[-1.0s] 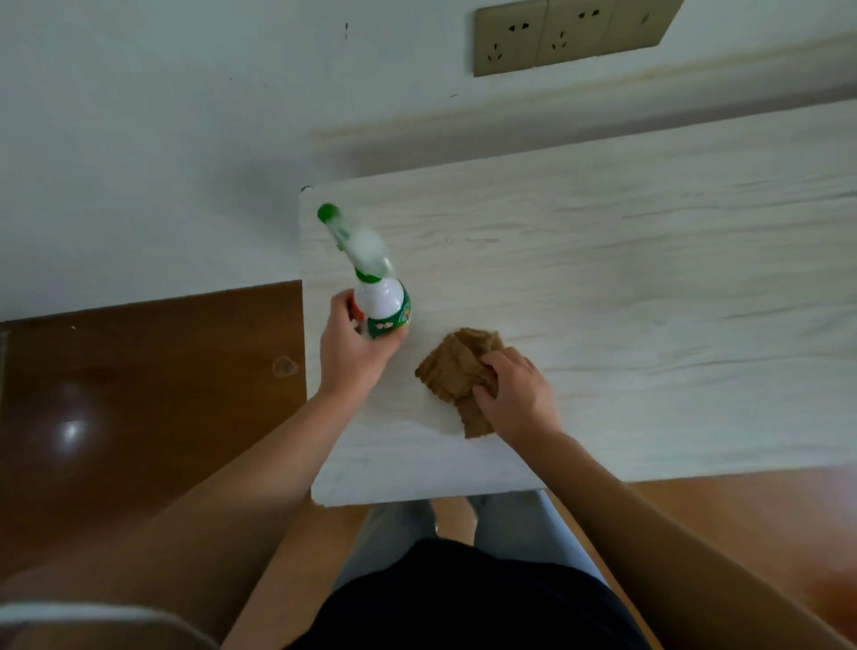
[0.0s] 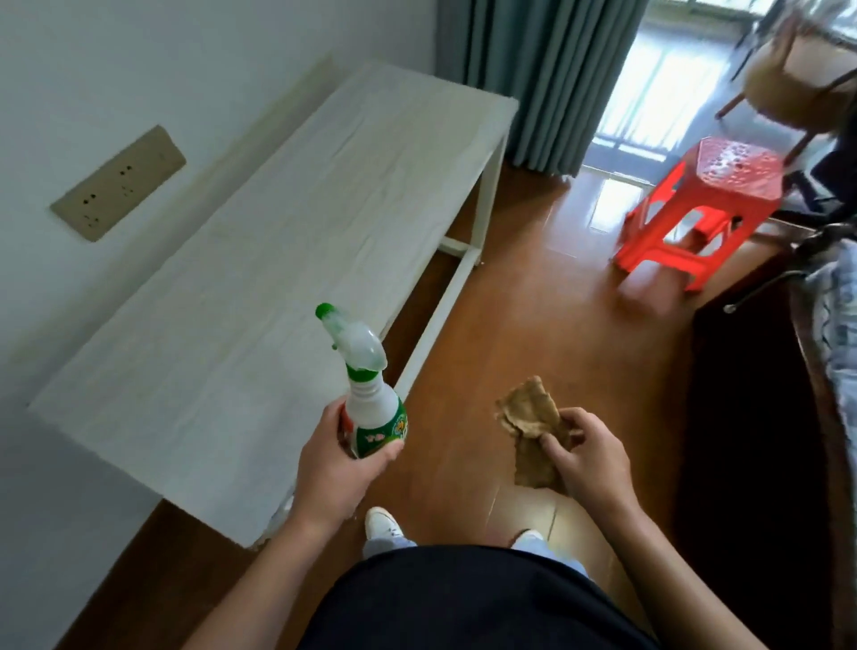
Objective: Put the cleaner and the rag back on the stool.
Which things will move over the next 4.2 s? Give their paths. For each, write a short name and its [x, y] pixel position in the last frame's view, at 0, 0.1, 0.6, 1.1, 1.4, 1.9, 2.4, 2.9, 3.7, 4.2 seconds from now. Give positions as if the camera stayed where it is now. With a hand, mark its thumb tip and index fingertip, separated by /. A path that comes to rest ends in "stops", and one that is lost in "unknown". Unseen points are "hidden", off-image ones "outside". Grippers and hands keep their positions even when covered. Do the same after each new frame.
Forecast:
white and green spray bottle: [368, 398] [412, 400] [501, 385] [591, 244] [670, 199] [690, 113] [703, 64] [790, 31] [758, 101] [724, 127]
brown rag: [533, 429] [595, 448] [712, 462] [757, 345] [795, 318] [800, 174] [803, 116] [836, 101] [790, 131] [740, 149]
left hand: [402, 445]/[369, 400] [446, 451]/[415, 405] [532, 436]/[497, 389] [608, 286]/[587, 253] [682, 232]/[664, 202] [706, 145]/[688, 122] [714, 89]/[699, 71] [797, 46]/[779, 37] [758, 112]/[752, 101] [727, 135]/[719, 124]
right hand: [537, 435]/[548, 422] [604, 457]/[613, 443] [720, 468]/[726, 456] [762, 352]/[770, 343] [800, 324]/[809, 317] [805, 179]/[809, 174] [808, 119]/[812, 116] [838, 104]/[845, 99] [792, 131]/[796, 131] [743, 151]/[745, 154]

